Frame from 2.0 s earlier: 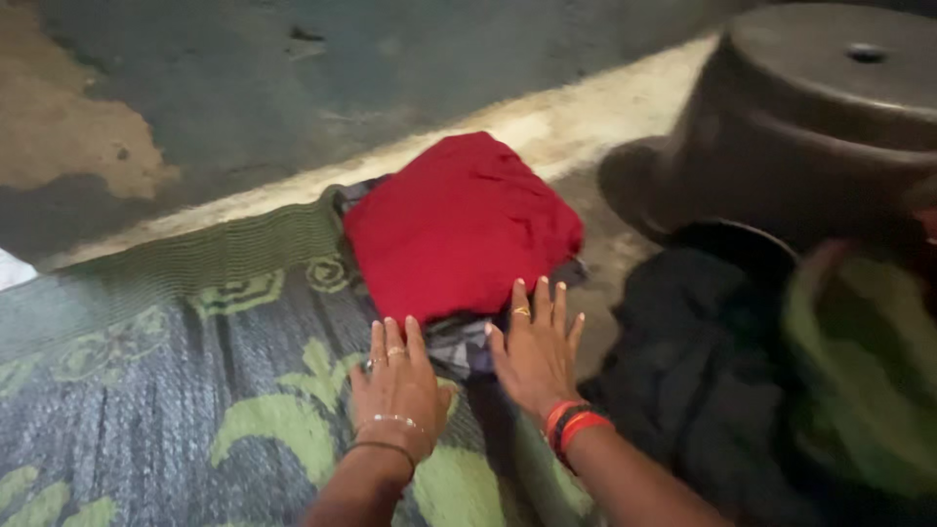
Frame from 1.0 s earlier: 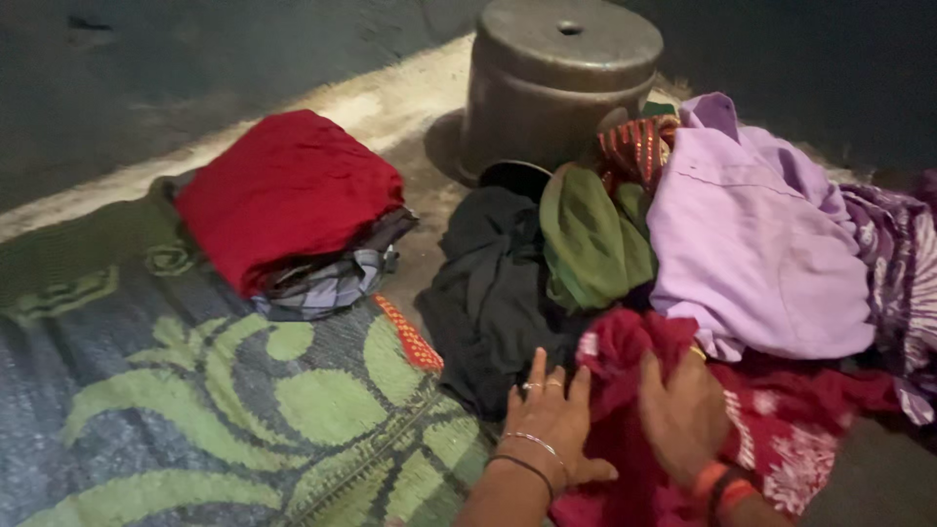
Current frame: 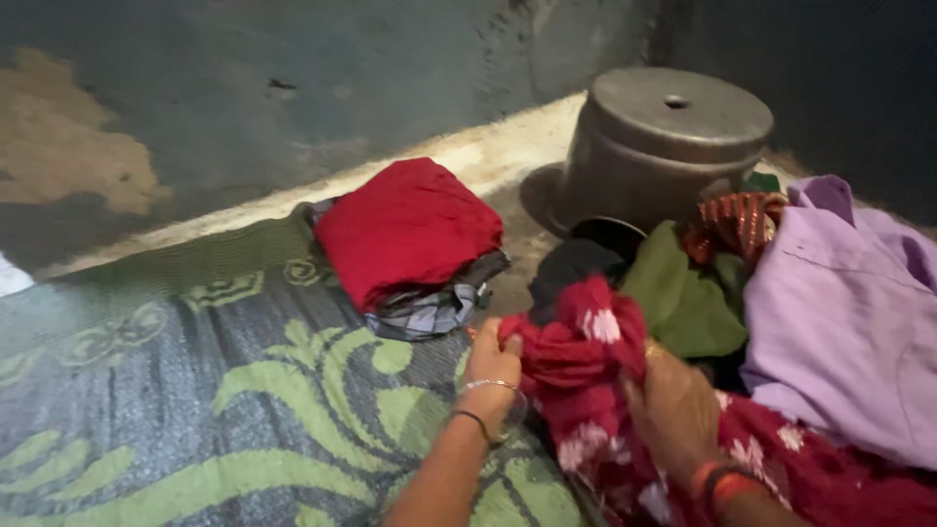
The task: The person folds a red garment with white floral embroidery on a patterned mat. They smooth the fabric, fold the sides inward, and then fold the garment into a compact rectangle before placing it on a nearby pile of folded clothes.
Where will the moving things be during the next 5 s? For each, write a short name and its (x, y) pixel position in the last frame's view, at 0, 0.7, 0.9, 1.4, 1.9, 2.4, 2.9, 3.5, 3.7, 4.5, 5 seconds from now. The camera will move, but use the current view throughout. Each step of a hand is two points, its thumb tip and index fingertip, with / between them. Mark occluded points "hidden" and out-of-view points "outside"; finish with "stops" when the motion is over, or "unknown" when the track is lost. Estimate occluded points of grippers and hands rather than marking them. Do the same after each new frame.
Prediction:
red garment with white floral embroidery: (630, 417) (527, 326) (518, 301) (464, 231) (416, 342) (512, 372) (559, 376) (534, 359) (559, 318) (317, 189) (208, 408)
left hand: (520, 335)/(511, 320) (449, 283)/(437, 281) (436, 271)/(433, 261) (333, 208)/(335, 208) (230, 253)/(231, 255) (457, 408)/(408, 295) (469, 331)/(478, 315) (411, 277)/(422, 271) (425, 280)/(432, 275) (96, 233)/(121, 252) outside
right hand: (623, 374)/(639, 349) (493, 268)/(528, 212) (554, 375)/(580, 295) (520, 260)/(535, 227) (460, 371)/(476, 340) (511, 295)/(513, 305) (649, 355)/(646, 356) (678, 377)/(666, 347) (735, 323)/(734, 283) (331, 41)/outside (265, 335)/(279, 291)

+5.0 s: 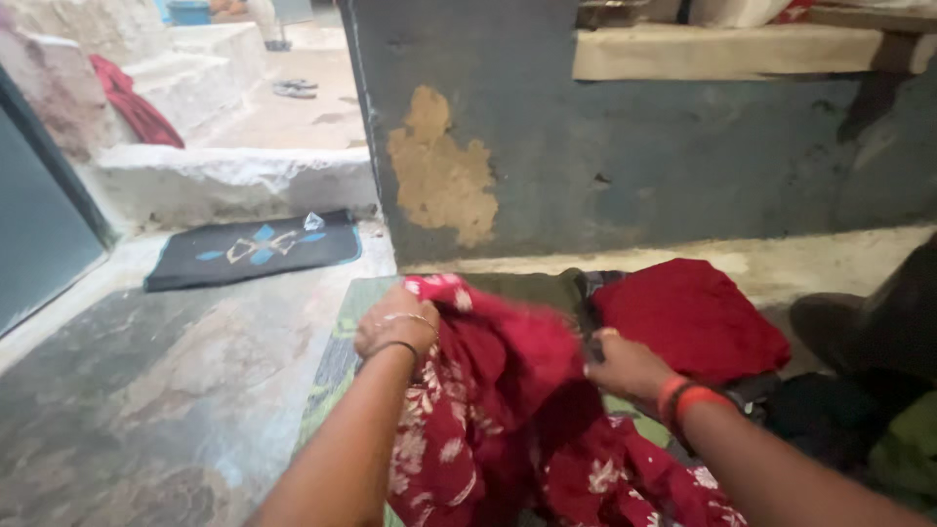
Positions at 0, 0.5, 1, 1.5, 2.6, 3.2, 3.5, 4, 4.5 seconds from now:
red garment with white floral embroidery: (512, 403) (529, 445) (489, 439) (518, 416) (534, 450) (545, 435) (518, 433) (521, 402) (484, 406)
left hand: (426, 304)/(408, 304) (528, 334)/(504, 357) (360, 381)/(356, 370) (378, 372)/(381, 391) (437, 431)/(440, 429) (468, 420)/(475, 412) (475, 335)/(471, 334) (430, 372)/(428, 349) (359, 315)/(363, 315)
right hand: (589, 365)/(598, 333) (530, 400)/(525, 373) (511, 369)/(526, 376) (608, 339)/(585, 339) (457, 463)/(472, 414) (568, 368)/(544, 358) (534, 363)/(546, 355) (567, 300)/(554, 281) (556, 379)/(548, 319)

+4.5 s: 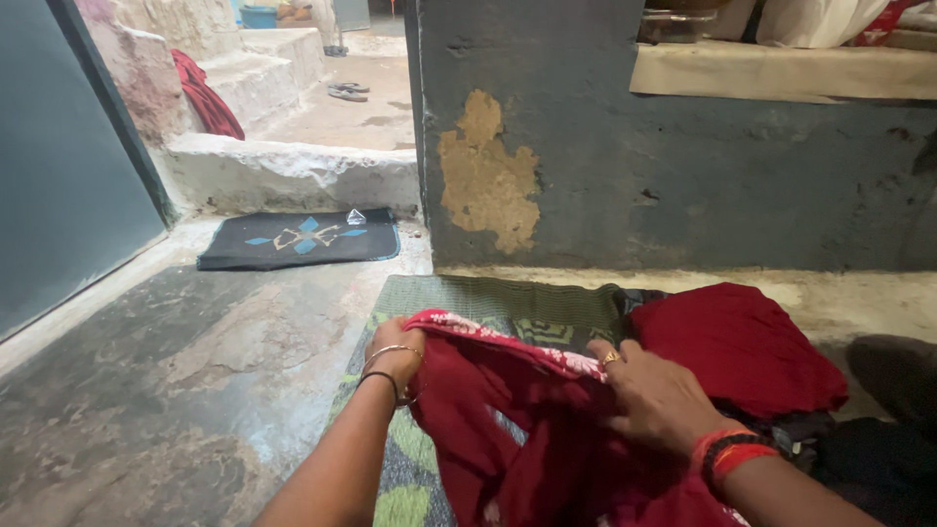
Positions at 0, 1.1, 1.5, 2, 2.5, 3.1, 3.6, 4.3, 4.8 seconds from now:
red garment with white floral embroidery: (534, 432) (544, 461) (505, 375) (370, 306) (449, 387) (534, 354) (531, 396) (522, 391) (524, 405)
left hand: (415, 328)/(418, 329) (465, 410)/(459, 411) (417, 328)/(420, 339) (292, 313)/(286, 313) (320, 323)/(329, 331) (605, 347)/(602, 381) (505, 442)/(484, 436) (470, 453)/(474, 403) (427, 473)/(427, 467)
right hand: (611, 412)/(605, 350) (624, 500)/(641, 441) (561, 350)/(567, 333) (471, 342)/(474, 291) (594, 341)/(595, 330) (661, 274)/(650, 254) (640, 443)/(640, 418) (625, 433)/(620, 433) (664, 402)/(671, 402)

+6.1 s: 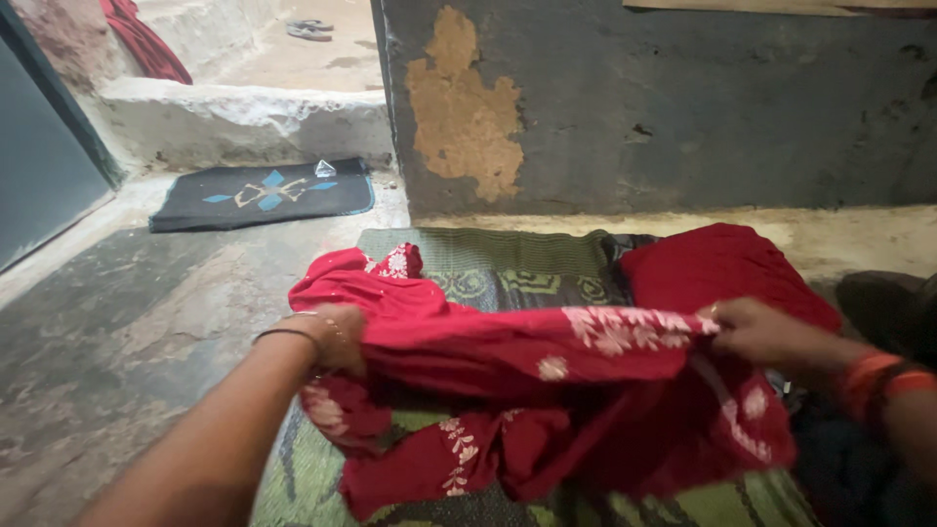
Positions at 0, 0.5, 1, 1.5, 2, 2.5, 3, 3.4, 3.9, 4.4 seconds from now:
red garment with white floral embroidery: (534, 381) (499, 363) (513, 390) (452, 398) (439, 393) (445, 398) (463, 393) (489, 331) (433, 265) (440, 325)
left hand: (358, 375)/(348, 351) (254, 275)/(245, 272) (270, 311)/(237, 322) (246, 336)/(239, 346) (273, 327)/(267, 333) (279, 327)/(283, 347) (280, 309)/(293, 322) (296, 244)/(335, 272) (212, 255)/(209, 261) (222, 390)/(233, 382)
right hand: (700, 342)/(692, 351) (728, 356)/(716, 345) (736, 309)/(724, 329) (688, 345)/(684, 343) (562, 433)/(585, 417) (610, 338)/(603, 341) (650, 377)/(653, 371) (642, 262)/(635, 298) (649, 237)/(642, 227) (710, 354)/(713, 338)

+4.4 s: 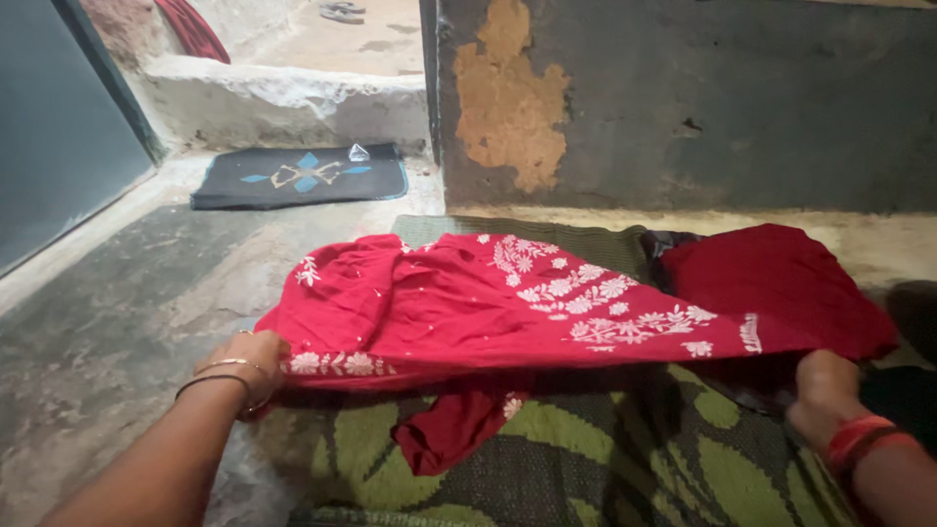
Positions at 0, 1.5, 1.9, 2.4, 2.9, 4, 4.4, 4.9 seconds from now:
red garment with white floral embroidery: (490, 315) (483, 370) (483, 363) (462, 363) (427, 338) (448, 343) (446, 364) (397, 339)
left hand: (274, 368)/(283, 361) (484, 465)/(485, 458) (518, 469)/(494, 463) (433, 381)/(409, 334) (329, 372)/(299, 340) (249, 302)/(261, 288) (186, 439)/(198, 438) (224, 351)/(211, 372)
right hand: (774, 359)/(777, 342) (629, 465)/(625, 460) (638, 459)/(639, 452) (550, 370)/(554, 344) (478, 366)/(494, 320) (413, 435)/(416, 401) (398, 453)/(398, 431) (302, 333)/(296, 320)

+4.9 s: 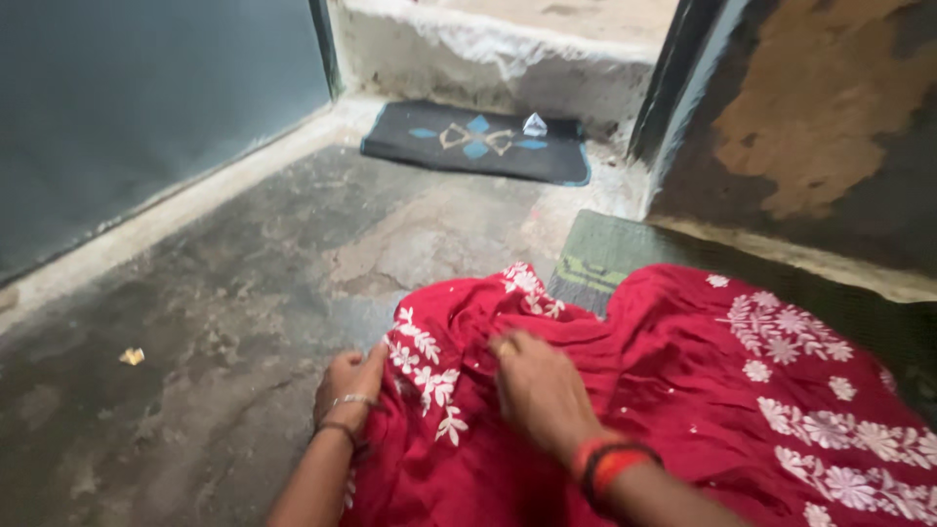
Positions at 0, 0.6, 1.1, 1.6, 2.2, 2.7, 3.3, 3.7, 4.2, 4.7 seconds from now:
red garment with white floral embroidery: (615, 403) (598, 401) (603, 399) (500, 387) (531, 413) (625, 470) (707, 492) (686, 506) (675, 502) outside
left hand: (385, 344)/(362, 359) (445, 414)/(447, 405) (450, 471)/(459, 412) (256, 338)/(223, 339) (529, 430)/(502, 364) outside outside outside outside outside
right hand: (505, 367)/(498, 344) (549, 453)/(538, 412) (485, 396)/(471, 318) (391, 275)/(383, 203) (697, 457)/(688, 402) outside outside outside outside outside

